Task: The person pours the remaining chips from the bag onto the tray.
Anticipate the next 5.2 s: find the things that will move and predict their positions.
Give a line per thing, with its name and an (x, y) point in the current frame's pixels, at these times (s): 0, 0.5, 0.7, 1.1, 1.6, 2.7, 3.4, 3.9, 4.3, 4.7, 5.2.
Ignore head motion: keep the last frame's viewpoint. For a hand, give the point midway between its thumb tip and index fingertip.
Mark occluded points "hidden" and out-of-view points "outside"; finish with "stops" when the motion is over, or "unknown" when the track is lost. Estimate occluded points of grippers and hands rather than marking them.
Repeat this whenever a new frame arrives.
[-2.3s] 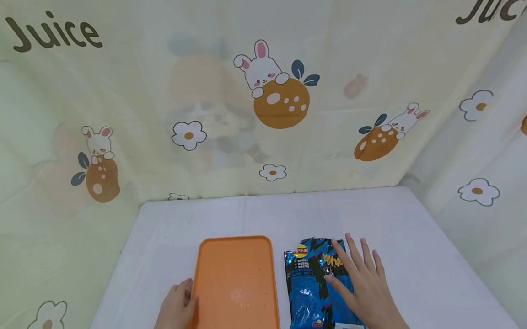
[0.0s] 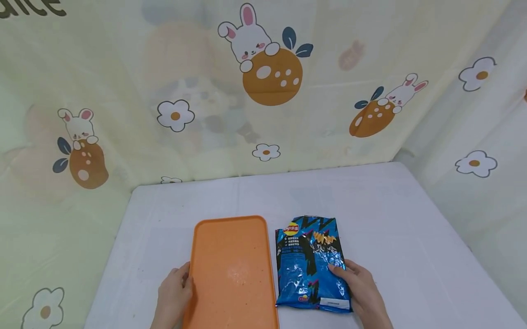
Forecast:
blue chip bag: (311, 264) (310, 264) (312, 262) (315, 251) (299, 245) (281, 243) (276, 242) (277, 250) (270, 250) (269, 253) (260, 250)
right hand: (340, 258) (339, 258) (341, 256) (342, 248) (322, 244) (296, 229) (297, 242) (295, 245) (288, 245) (287, 248) (282, 246)

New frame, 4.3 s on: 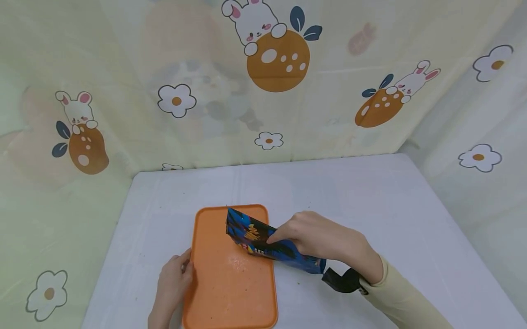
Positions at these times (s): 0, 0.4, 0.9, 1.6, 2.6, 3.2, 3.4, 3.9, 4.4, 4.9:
blue chip bag: (272, 241) (271, 244) (263, 240) (266, 239) (265, 241) (262, 240) (264, 240) (262, 235) (268, 237) (270, 232)

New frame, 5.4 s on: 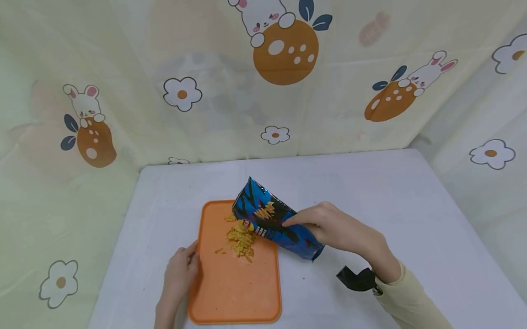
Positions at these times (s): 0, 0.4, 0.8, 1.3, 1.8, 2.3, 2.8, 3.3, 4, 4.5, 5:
blue chip bag: (277, 220) (277, 218) (281, 221) (301, 221) (299, 222) (340, 220) (383, 220) (358, 214) (327, 236) (319, 237) (314, 232)
right hand: (300, 222) (309, 221) (312, 225) (331, 233) (332, 237) (362, 239) (401, 239) (371, 232) (315, 243) (298, 249) (294, 241)

